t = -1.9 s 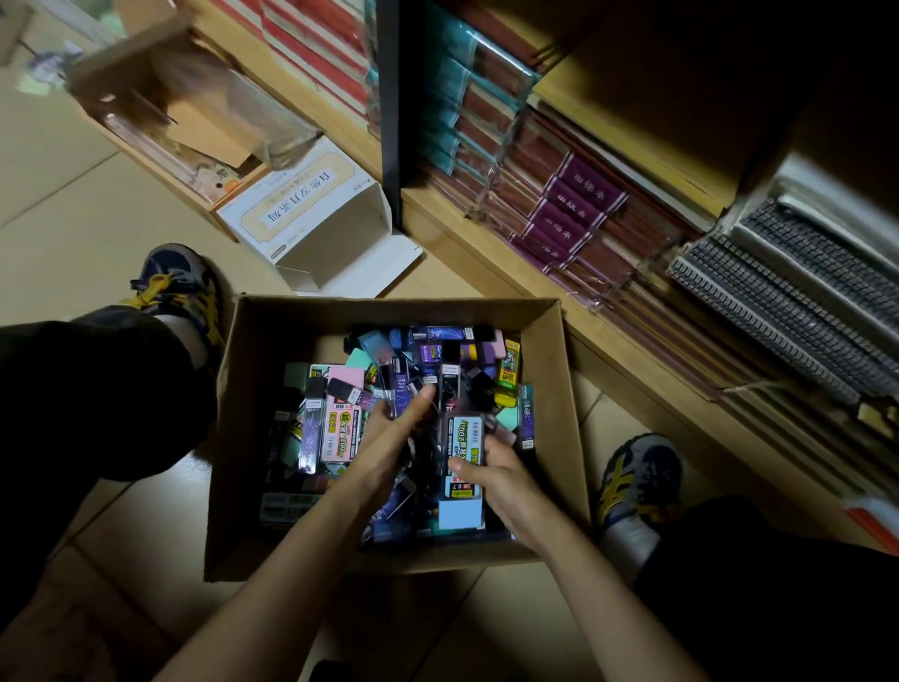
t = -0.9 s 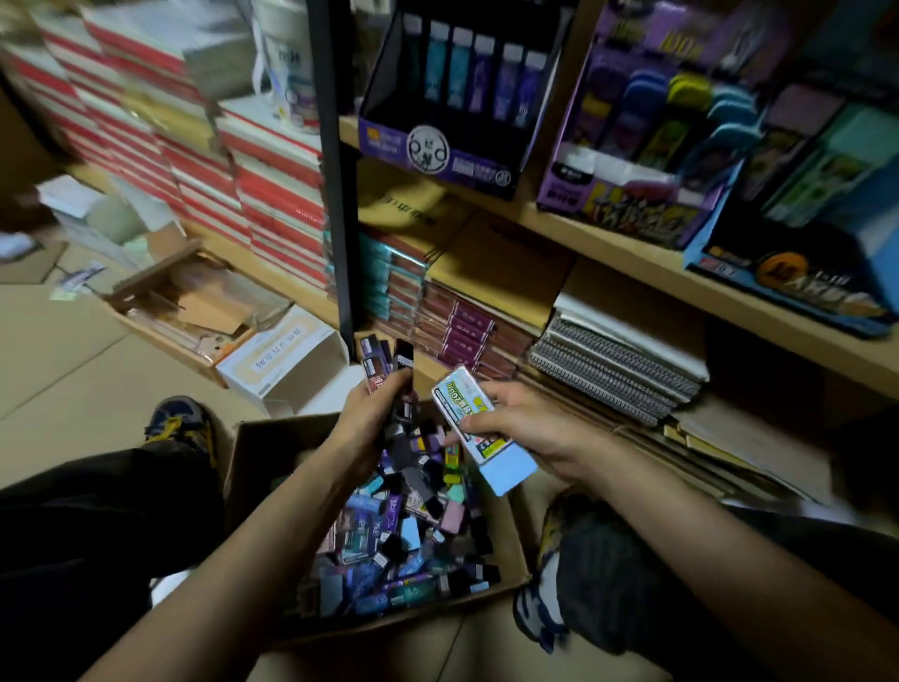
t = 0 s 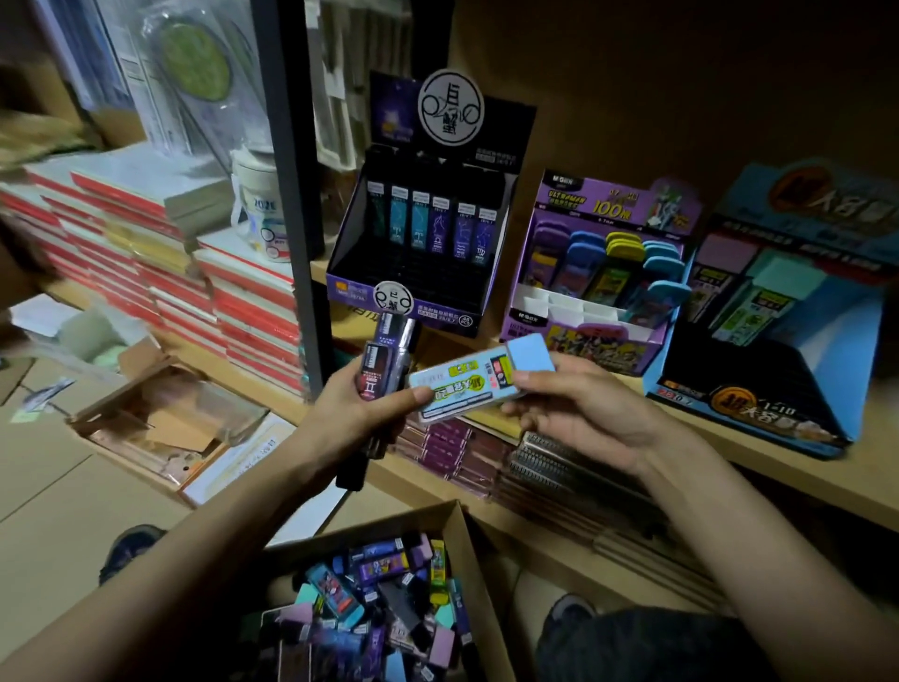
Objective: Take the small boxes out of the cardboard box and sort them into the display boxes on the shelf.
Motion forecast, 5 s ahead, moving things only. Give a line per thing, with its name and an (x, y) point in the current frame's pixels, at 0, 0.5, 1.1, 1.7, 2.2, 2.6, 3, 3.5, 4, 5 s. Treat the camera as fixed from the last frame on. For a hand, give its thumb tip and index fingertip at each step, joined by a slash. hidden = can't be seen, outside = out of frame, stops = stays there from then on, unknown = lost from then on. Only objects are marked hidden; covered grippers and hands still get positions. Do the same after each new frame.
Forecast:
wide light-blue lead box: (480, 378) (599, 322) (864, 294) (818, 310) (820, 312) (821, 314) (821, 314) hidden hidden hidden
slim dark-red lead case: hidden hidden hidden (663, 352) (658, 357) (596, 354) (483, 185) (373, 200) (369, 206) (370, 209)
slim dark-red lead case: (365, 412) (440, 394) (565, 364) (616, 375) (607, 383) (543, 387) (355, 344) (259, 372) (291, 365) (367, 325)
slim blue lead case: (385, 359) (452, 325) (591, 287) (644, 295) (634, 301) (569, 302) (365, 264) (260, 289) (270, 290) (305, 318)
left hand: (432, 398)/(407, 388) (501, 363)/(483, 355) (642, 339)/(614, 343) (690, 342)/(669, 359) (673, 345)/(666, 350) (602, 345)/(612, 339) (400, 293)/(389, 316) (293, 316)/(282, 338) (288, 307)/(304, 319) (329, 329)/(336, 308)
right hand: (507, 382)/(490, 366) (637, 292)/(628, 291) outside (852, 288)/(866, 262) (783, 297)/(774, 286) (593, 310)/(604, 319) (497, 149)/(524, 135) (371, 169)/(388, 154) (367, 195)/(400, 220) (389, 318)/(385, 306)

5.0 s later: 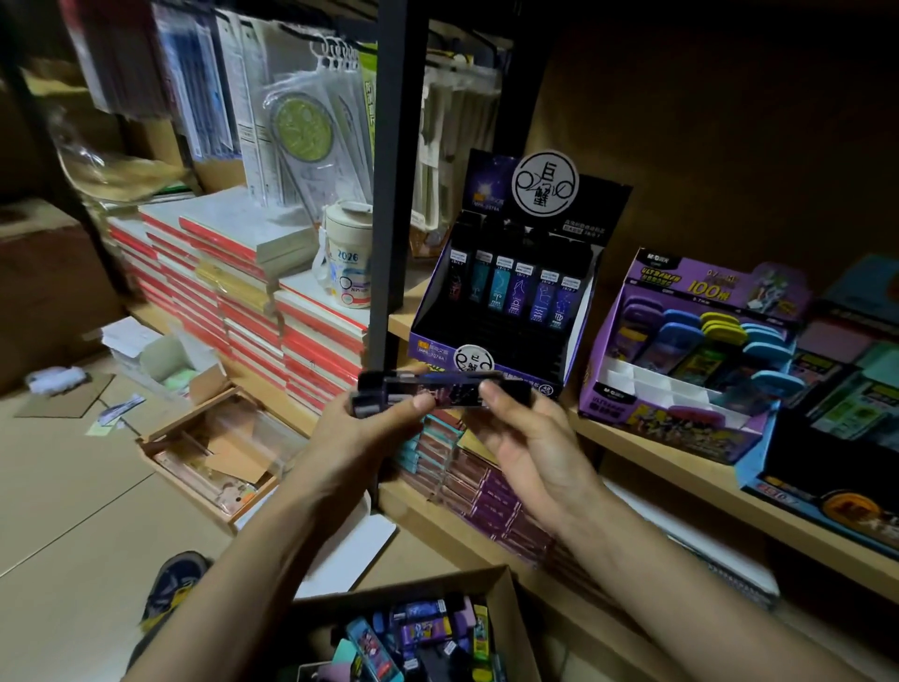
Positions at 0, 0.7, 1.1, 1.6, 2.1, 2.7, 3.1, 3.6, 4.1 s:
slim dark-red lead case: (457, 394) (491, 381) (500, 271) (478, 282) (476, 279) stops
slim blue-violet lead case: hidden (447, 379) (401, 381) (396, 385) (403, 381) (519, 281) (507, 279) (500, 286) hidden
slim blue lead case: (400, 385) (424, 373) (385, 356) (377, 350) (375, 353) (390, 361) (395, 389) (416, 386) (428, 405)
left hand: (427, 401)/(426, 374) (448, 391)/(458, 399) (397, 381)/(414, 383) (388, 372)/(411, 371) (394, 368)/(411, 385) (388, 376)/(410, 376) (394, 402)/(388, 399) (402, 395)/(401, 390) (433, 387)/(438, 382)
right hand: (482, 391)/(473, 375) (500, 370)/(512, 352) (508, 240)/(525, 221) (473, 258)/(482, 255) (436, 282)/(443, 312) (536, 241)/(545, 227) (505, 241)/(511, 224) (497, 255)/(519, 255) (452, 307)/(453, 312)

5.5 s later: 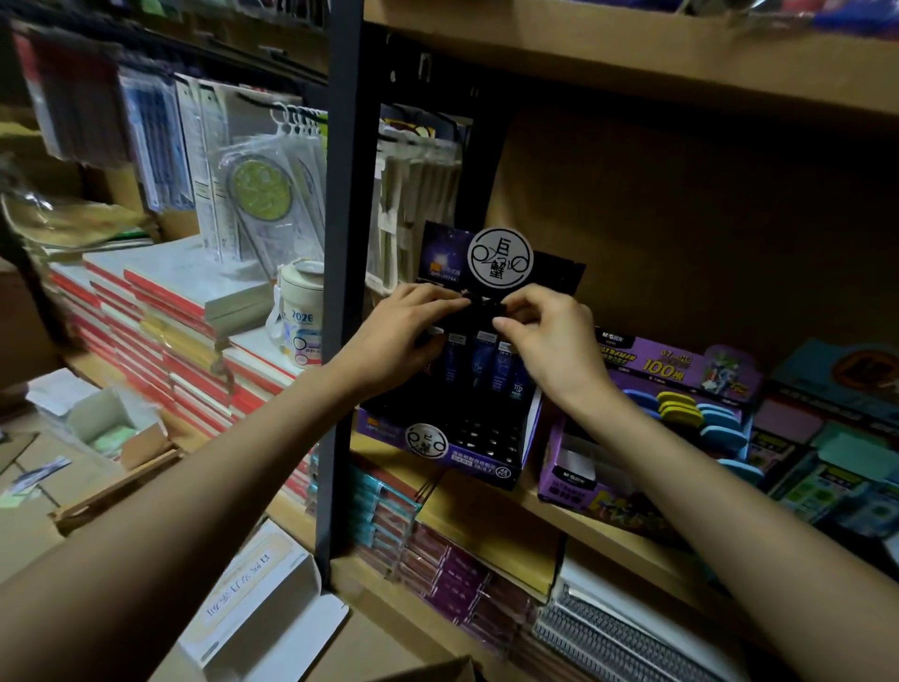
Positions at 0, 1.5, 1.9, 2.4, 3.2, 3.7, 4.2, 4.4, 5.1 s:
purple cartoon lead case: hidden outside outside outside outside outside outside outside (583, 622)
slim bright-blue lead case: hidden hidden hidden hidden hidden outside outside outside (549, 596)
slim dark-purple lead case: hidden hidden hidden hidden hidden hidden outside outside (509, 626)
slim purple lead case: hidden hidden hidden hidden hidden outside outside outside (469, 672)
left hand: (440, 333)/(466, 295) outside outside outside outside outside outside outside outside/(520, 673)
right hand: (494, 314)/(495, 304) outside outside outside outside outside outside outside (613, 580)/(608, 572)

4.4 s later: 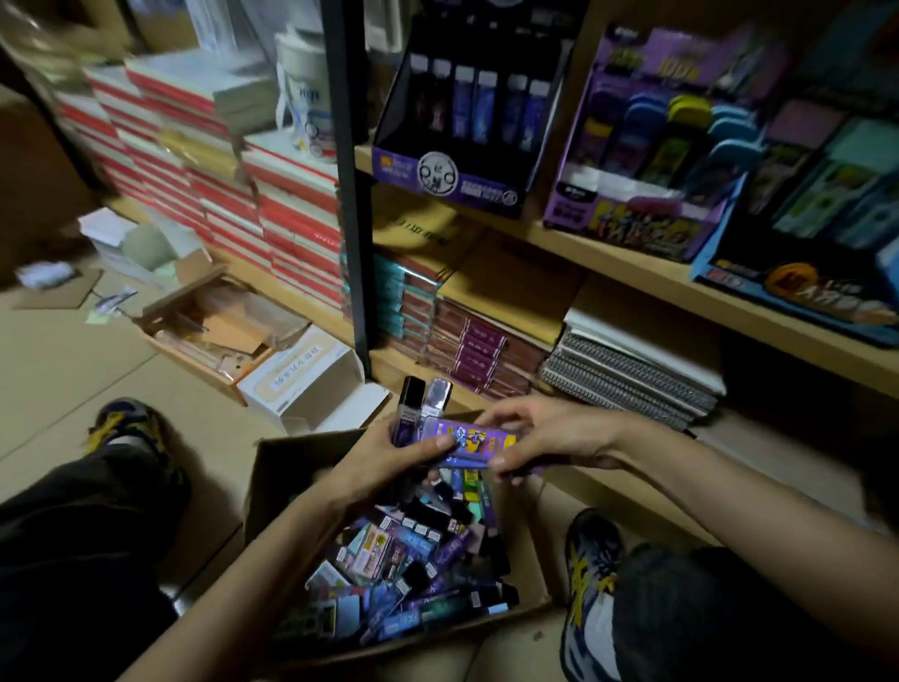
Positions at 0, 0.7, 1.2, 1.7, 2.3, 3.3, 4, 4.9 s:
purple cartoon lead case: (471, 442) (567, 263) (649, 57) (604, 122) hidden hidden (598, 123) (598, 123)
slim bright-blue lead case: (464, 463) (536, 255) (481, 224) (469, 219) (484, 175) (509, 106) stops
slim dark-purple lead case: (434, 406) (499, 267) (450, 242) (436, 235) (435, 224) (384, 194) (411, 204) (532, 101)
slim purple lead case: (406, 419) (467, 298) (424, 260) (410, 258) (408, 250) (357, 219) (383, 227) (364, 226)
left hand: (455, 441)/(447, 440) (530, 320)/(515, 300) (482, 254)/(463, 255) (464, 247)/(450, 250) (457, 229)/(452, 232) (392, 187)/(402, 195) (409, 196)/(421, 192) (374, 174)/(387, 201)
right hand: (488, 465)/(470, 435) (600, 235)/(596, 233) (661, 28)/(672, 12) (595, 111)/(618, 75) (498, 114)/(501, 103) (507, 57)/(519, 29) (401, 150)/(389, 135) (534, 37)/(534, 18)

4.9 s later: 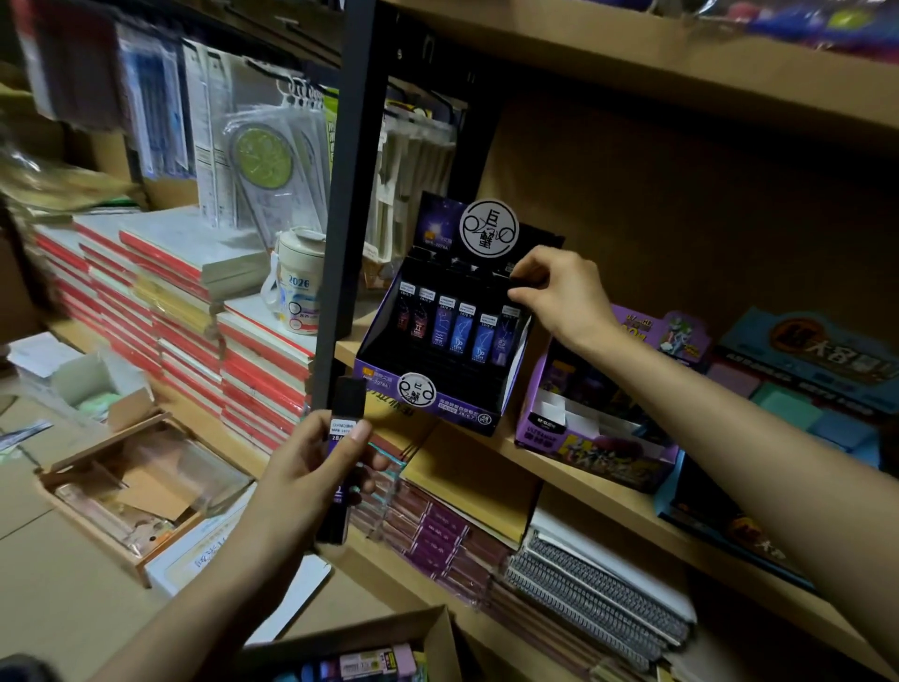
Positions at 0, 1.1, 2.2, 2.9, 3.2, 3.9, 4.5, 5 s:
slim purple lead case: (340, 453) (399, 381) (409, 303) (401, 310) stops
left hand: (362, 431)/(367, 433) (429, 385)/(424, 380) (380, 373)/(371, 340) (305, 437)/(311, 425) (259, 665)/(257, 667) outside outside outside
right hand: (510, 290)/(510, 277) (406, 354)/(403, 339) (415, 265)/(420, 257) (408, 316)/(405, 291) (403, 599)/(399, 591) outside outside outside

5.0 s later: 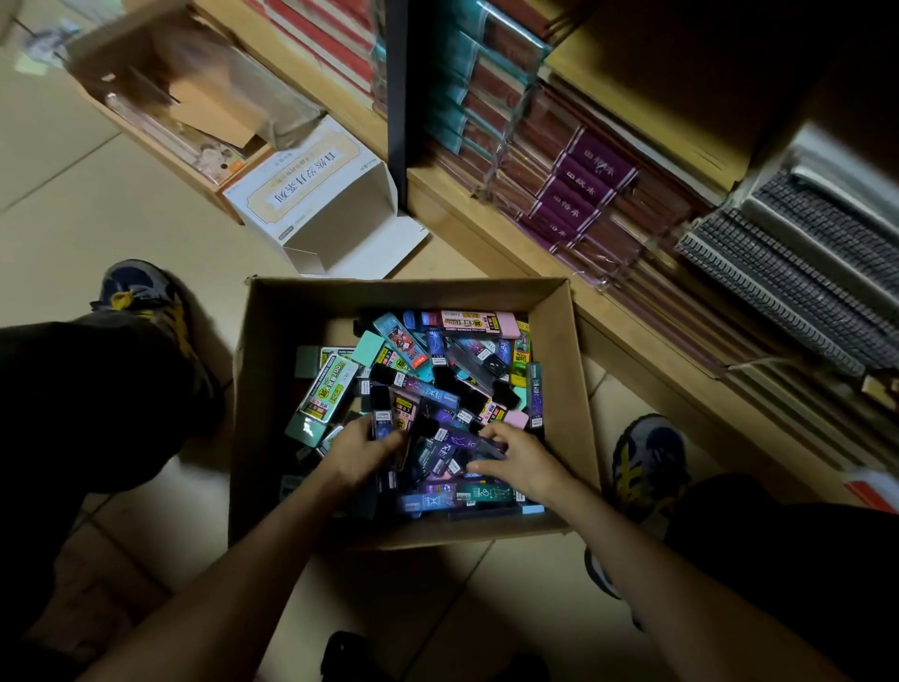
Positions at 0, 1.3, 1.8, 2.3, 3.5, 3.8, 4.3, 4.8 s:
slim purple lead case: (471, 442) (533, 301) (664, 200) (790, 82) outside outside hidden hidden
slim teal-and-purple lead case: hidden (490, 374) (511, 269) (593, 102) outside outside outside outside
pink lead box and blue case bunch: (391, 422) (469, 343) (476, 207) outside outside outside hidden outside
left hand: (402, 432)/(399, 428) (498, 380)/(486, 345) (526, 280)/(501, 225) (662, 47)/(569, 5) outside unknown
right hand: (464, 466)/(477, 452) (523, 317)/(515, 323) (655, 264)/(655, 230) (712, 158)/outside unknown

